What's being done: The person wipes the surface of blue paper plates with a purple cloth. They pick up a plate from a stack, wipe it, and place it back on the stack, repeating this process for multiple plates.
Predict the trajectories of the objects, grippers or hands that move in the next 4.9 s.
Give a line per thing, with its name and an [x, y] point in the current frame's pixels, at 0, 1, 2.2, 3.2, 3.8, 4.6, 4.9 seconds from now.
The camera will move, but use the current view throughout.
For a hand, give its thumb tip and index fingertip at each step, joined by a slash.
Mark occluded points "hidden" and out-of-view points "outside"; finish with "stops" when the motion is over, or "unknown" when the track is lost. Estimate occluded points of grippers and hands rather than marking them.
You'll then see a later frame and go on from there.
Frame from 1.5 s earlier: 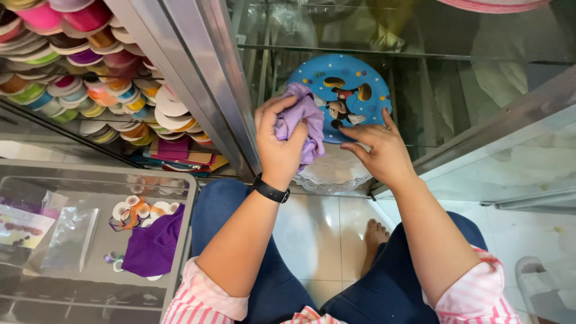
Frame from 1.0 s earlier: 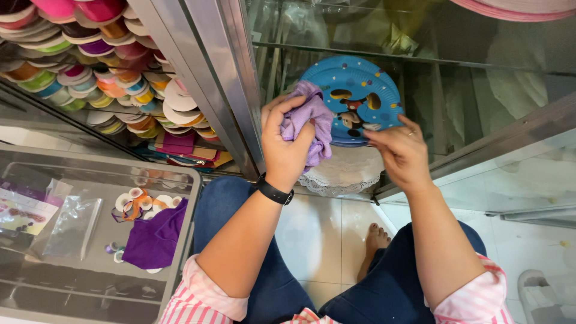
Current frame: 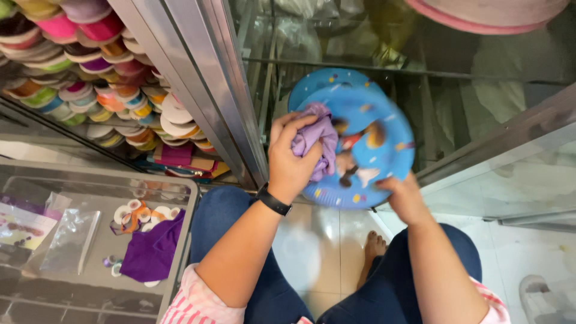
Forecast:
light purple cloth: [316, 140] [364, 187] [364, 186] [357, 176] [355, 172] [305, 136] [304, 135]
blue Mickey Mouse paper plate: [356, 146] [343, 147] [343, 147] [359, 142] [336, 154] [350, 176] [445, 175]
left hand: [316, 147]/[313, 122] [364, 201]/[380, 186] [363, 202]/[380, 186] [357, 196]/[370, 174] [354, 195]/[370, 170] [312, 143]/[311, 118] [307, 139]/[305, 114]
right hand: [376, 189]/[374, 174] [396, 172]/[371, 153] [395, 172]/[372, 152] [419, 161]/[406, 154] [384, 168]/[361, 158] [406, 192]/[392, 174] [549, 193]/[528, 164]

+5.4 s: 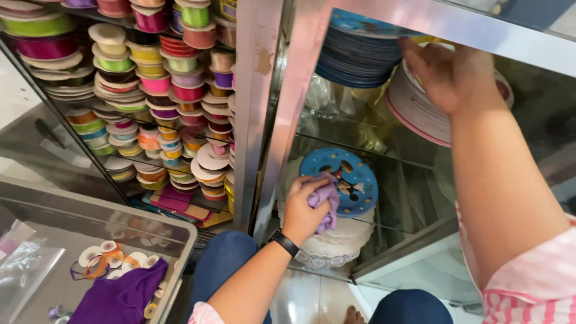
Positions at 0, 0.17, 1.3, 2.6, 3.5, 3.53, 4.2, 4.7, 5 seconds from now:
blue Mickey Mouse paper plate: [340, 182] [340, 182] [340, 182] [340, 182] [340, 182] [340, 182] [351, 189] [381, 187] [395, 187]
left hand: [324, 206]/[327, 186] [326, 206]/[329, 186] [328, 214]/[330, 194] [307, 191]/[308, 176] [310, 191]/[310, 176] [311, 192]/[310, 176] [308, 192]/[309, 177] [311, 195]/[312, 180] [306, 190]/[308, 175]
right hand: [445, 31]/[435, 21] [427, 27]/[429, 18] [485, 271]/[491, 273] [387, 208]/[402, 206] [343, 222]/[353, 209] [338, 225]/[347, 207] [387, 215]/[398, 216] [359, 227]/[382, 214] [387, 219]/[383, 224]

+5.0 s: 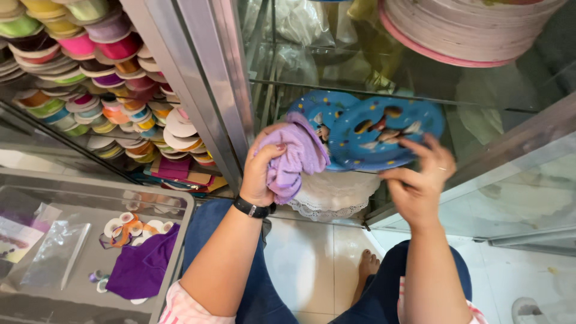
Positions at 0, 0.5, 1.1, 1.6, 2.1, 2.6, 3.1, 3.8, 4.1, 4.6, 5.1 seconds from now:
light purple cloth: [294, 156] [317, 179] [309, 210] [318, 194] [335, 204] [341, 188] [319, 170] [330, 180] [331, 193] [304, 163] [309, 163]
blue Mickey Mouse paper plate: [389, 132] [320, 122] [331, 130] [363, 148] [343, 164] [315, 189] [321, 182] [317, 180] [334, 171] [399, 194] outside
left hand: [284, 149]/[287, 130] [322, 175]/[322, 148] [322, 214]/[338, 163] [314, 193]/[332, 172] [336, 216]/[346, 195] [344, 207]/[351, 183] [325, 183]/[328, 160] [334, 193]/[340, 167] [336, 205]/[344, 185] [306, 164]/[308, 142] [313, 168]/[315, 146]
right hand: [388, 169]/[382, 176] [364, 162]/[398, 152] [345, 172]/[338, 179] [390, 178]/[394, 160] [402, 167]/[383, 170] [359, 179]/[345, 199] [368, 177]/[352, 191] [356, 178]/[342, 193] [382, 169]/[363, 179] [452, 194]/[445, 182] [535, 2]/outside

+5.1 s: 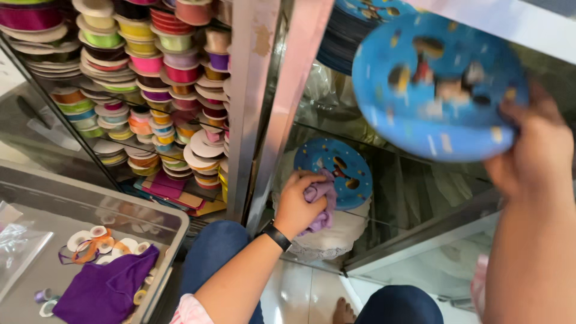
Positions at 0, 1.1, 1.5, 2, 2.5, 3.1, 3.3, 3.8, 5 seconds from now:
light purple cloth: [320, 198] [316, 188] [322, 189] [318, 186] [315, 185] [321, 193] [318, 192] [339, 228] [352, 231]
blue Mickey Mouse paper plate: [334, 174] [334, 174] [334, 174] [348, 172] [351, 176] [363, 188] [361, 187] [341, 204] [335, 199]
left hand: [323, 203]/[327, 185] [316, 195]/[317, 174] [321, 194]/[320, 172] [317, 188]/[313, 169] [315, 185]/[310, 166] [320, 195]/[322, 177] [318, 195]/[320, 177] [339, 240]/[350, 224] [349, 250]/[361, 233]
right hand: [502, 111]/[512, 83] [351, 189]/[342, 182] [338, 215]/[334, 205] [350, 204]/[348, 197] [345, 215]/[351, 208] [372, 207]/[392, 198] [367, 224]/[369, 213] [360, 215]/[349, 227] [375, 207]/[349, 216]

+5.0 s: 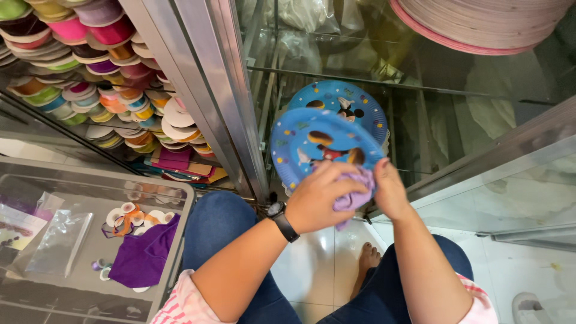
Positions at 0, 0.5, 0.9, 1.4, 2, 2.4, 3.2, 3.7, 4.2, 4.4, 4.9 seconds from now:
light purple cloth: [354, 191] [312, 153] [305, 147] [328, 170] [323, 161] [327, 160] [302, 164] [310, 164] [304, 164] [311, 155] [315, 147]
blue Mickey Mouse paper plate: [328, 157] [320, 168] [323, 170] [343, 156] [376, 179] [467, 146] hidden hidden hidden hidden hidden
left hand: [352, 211]/[364, 193] [318, 165]/[320, 141] [311, 156]/[309, 129] [332, 178]/[336, 156] [330, 172]/[333, 148] [325, 153]/[320, 135] [300, 159]/[300, 140] [309, 161]/[310, 142] [305, 160]/[302, 141] [312, 158]/[311, 139] [314, 149]/[314, 130]
right hand: [382, 158]/[354, 170] [361, 178]/[357, 186] [345, 185]/[340, 176] [392, 158]/[379, 169] [432, 194]/[425, 185] outside outside outside [365, 153]/[361, 147] [358, 174]/[363, 149] [389, 165]/[377, 159]

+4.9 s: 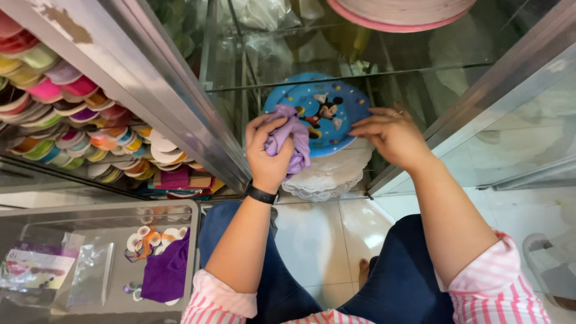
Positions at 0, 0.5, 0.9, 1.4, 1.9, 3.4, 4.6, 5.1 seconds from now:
light purple cloth: [289, 140] [278, 139] [281, 138] [283, 137] [281, 139] [276, 139] [286, 147] [289, 146]
blue Mickey Mouse paper plate: [320, 114] [313, 114] [314, 115] [313, 116] [313, 116] [341, 131] [337, 170] [342, 29]
left hand: [289, 141]/[284, 124] [278, 142]/[272, 126] [282, 141]/[276, 126] [282, 142]/[277, 126] [281, 142]/[276, 126] [277, 139]/[271, 125] [294, 152]/[290, 138] [291, 147]/[289, 134]
right hand: [364, 140]/[352, 138] [344, 138]/[343, 135] [348, 153]/[345, 141] [341, 157]/[335, 141] [340, 152]/[333, 145] [384, 115]/[394, 107] [382, 154]/[359, 140] [425, 44]/[431, 8]

